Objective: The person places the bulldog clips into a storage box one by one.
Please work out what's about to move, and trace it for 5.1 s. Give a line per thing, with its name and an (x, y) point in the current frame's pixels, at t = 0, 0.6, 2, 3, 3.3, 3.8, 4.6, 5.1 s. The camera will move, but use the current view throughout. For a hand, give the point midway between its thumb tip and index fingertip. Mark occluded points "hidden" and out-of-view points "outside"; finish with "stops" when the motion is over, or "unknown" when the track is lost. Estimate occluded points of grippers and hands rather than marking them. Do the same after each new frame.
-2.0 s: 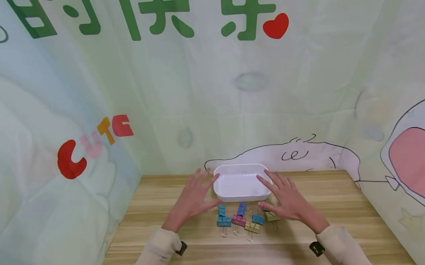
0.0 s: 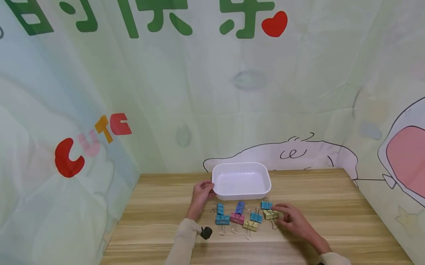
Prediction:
yellow bulldog clip: (270, 214) (271, 216) (261, 175) (255, 184) stops
right hand: (265, 214) (265, 215) (256, 174) (257, 167) (260, 174) (261, 190) (257, 203) (255, 204)

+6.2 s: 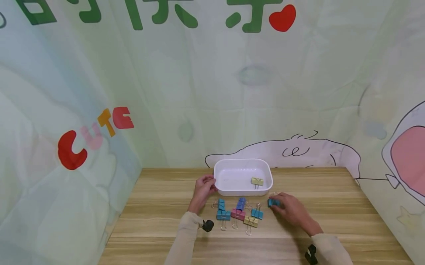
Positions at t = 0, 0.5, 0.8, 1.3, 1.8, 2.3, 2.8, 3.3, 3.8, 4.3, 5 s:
teal bulldog clip: (274, 202) (283, 190) (282, 181) (270, 169) (259, 166) (254, 165) (253, 187) stops
right hand: (262, 200) (271, 188) (269, 180) (258, 170) (247, 167) (241, 166) (239, 164) (244, 169) (246, 183) (249, 199) (247, 209)

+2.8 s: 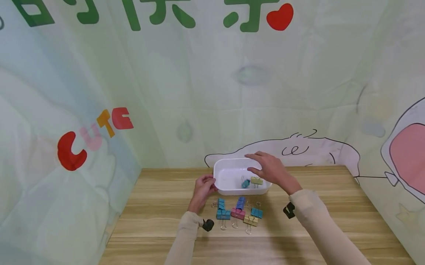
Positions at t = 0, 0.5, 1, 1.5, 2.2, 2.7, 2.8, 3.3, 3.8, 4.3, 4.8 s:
teal bulldog clip: (256, 213) (256, 213) (256, 213) (256, 213) (256, 213) (258, 211) (259, 212) (262, 209) (262, 199) (258, 185) (251, 172)
right hand: (238, 163) (243, 169) (246, 182) (248, 198) (247, 209) (248, 210) (248, 210) (251, 208) (251, 198) (247, 185) (241, 173)

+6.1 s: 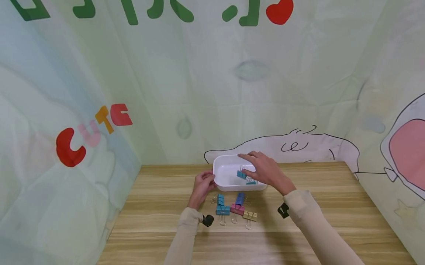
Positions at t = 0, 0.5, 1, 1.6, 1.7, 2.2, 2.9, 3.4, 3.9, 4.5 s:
yellow bulldog clip: (250, 216) (250, 216) (250, 216) (250, 216) (250, 216) (250, 216) (249, 214) (248, 211) (249, 199) (243, 180)
right hand: (232, 164) (234, 169) (238, 182) (244, 203) (245, 206) (242, 214) (242, 214) (242, 211) (243, 200) (237, 180)

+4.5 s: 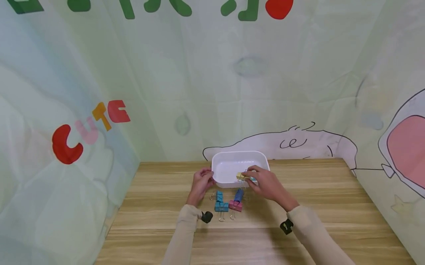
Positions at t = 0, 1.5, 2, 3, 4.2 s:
yellow bulldog clip: (242, 177) (231, 169) (223, 171) stops
right hand: (235, 177) (224, 160) (226, 163) (227, 189) (229, 208)

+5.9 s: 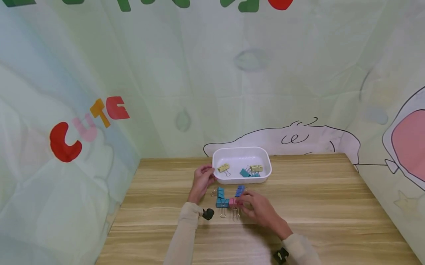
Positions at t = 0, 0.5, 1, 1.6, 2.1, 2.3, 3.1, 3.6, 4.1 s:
pink bulldog clip: (234, 202) (234, 179) (233, 160) (234, 153) (236, 173) stops
right hand: (229, 203) (229, 181) (227, 162) (228, 154) (227, 153) (227, 155) (229, 177) (230, 190) (231, 193)

